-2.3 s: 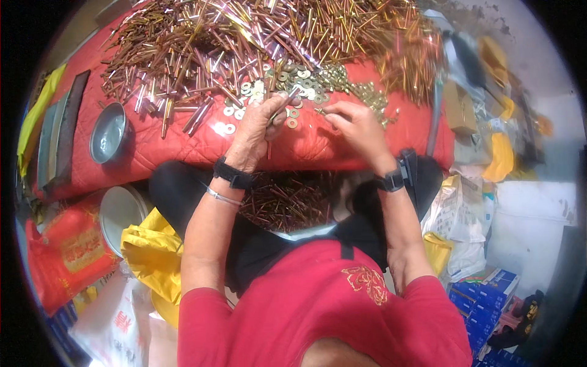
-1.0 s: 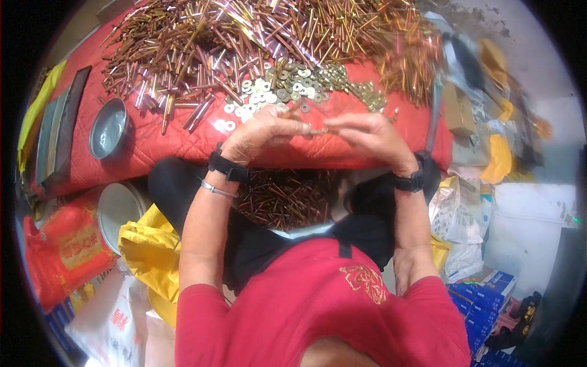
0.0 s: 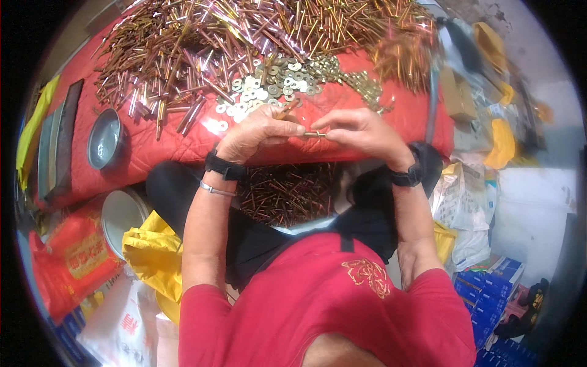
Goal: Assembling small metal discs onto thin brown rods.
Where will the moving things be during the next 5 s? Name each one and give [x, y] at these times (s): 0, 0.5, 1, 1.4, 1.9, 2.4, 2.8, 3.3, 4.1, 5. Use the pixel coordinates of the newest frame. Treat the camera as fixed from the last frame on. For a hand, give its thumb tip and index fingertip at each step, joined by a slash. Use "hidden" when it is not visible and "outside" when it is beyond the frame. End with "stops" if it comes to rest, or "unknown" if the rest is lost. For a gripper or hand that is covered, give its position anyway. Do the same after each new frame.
thin brown metal rod: [310, 135] [279, 98] [265, 110] [275, 102] [299, 101] [304, 109] [303, 110] [304, 107] [303, 107] [297, 155]
thin brown metal rod: [288, 109] [274, 137] [269, 140] [270, 139] [273, 92] [284, 95] [281, 95] [281, 95] [278, 96] [279, 111]
left hand: [301, 126]/[298, 131] [266, 89]/[279, 91] [261, 91]/[275, 95] [270, 89]/[285, 93] [293, 93]/[303, 106] [299, 104]/[301, 114] [297, 106]/[299, 116] [297, 103]/[300, 108] [293, 102]/[300, 111] [296, 113]/[296, 126]
right hand: [327, 134]/[317, 128] [292, 72]/[291, 71] [340, 84]/[342, 78] [321, 84]/[315, 80] [317, 88]/[312, 81] [319, 94]/[322, 105] [316, 90]/[320, 100] [317, 96]/[320, 98] [317, 90]/[318, 97] [313, 102]/[316, 115]

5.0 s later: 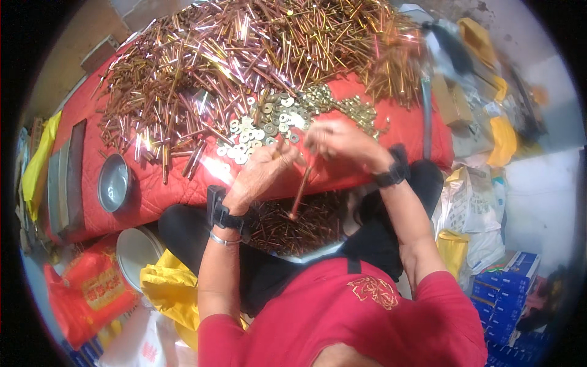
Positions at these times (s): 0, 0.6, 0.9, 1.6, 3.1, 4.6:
thin brown metal rod: [278, 150] [267, 168] [270, 172] [263, 170] [282, 185] hidden
shiny copper-colored rod: hidden [260, 139] [267, 142] [262, 130] [277, 140] [298, 141]
left hand: [295, 151]/[296, 163] [256, 132]/[270, 137] [263, 128]/[278, 127] [258, 125]/[265, 122] [284, 140]/[283, 143] [291, 142]/[299, 150]
right hand: [310, 138]/[314, 149] [315, 87]/[310, 85] [335, 116]/[339, 112] [317, 140]/[318, 139] [283, 123]/[283, 118] [311, 130]/[309, 124]

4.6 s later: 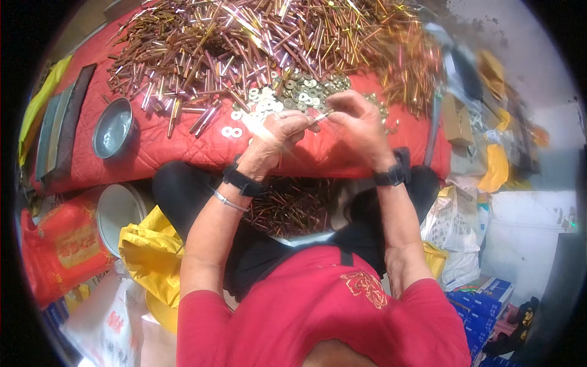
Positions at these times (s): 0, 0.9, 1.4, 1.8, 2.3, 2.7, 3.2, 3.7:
left hand: [309, 118]/[315, 128] [317, 129]/[319, 136] [313, 123]/[316, 134] [313, 123]/[317, 133] [313, 124]/[316, 134] stops
right hand: [331, 112]/[329, 105] [337, 121]/[340, 127] [337, 109]/[338, 115] [339, 110]/[334, 110] [333, 114]/[334, 90] [333, 113]/[334, 91] [333, 112]/[335, 91] [329, 116]/[330, 96]

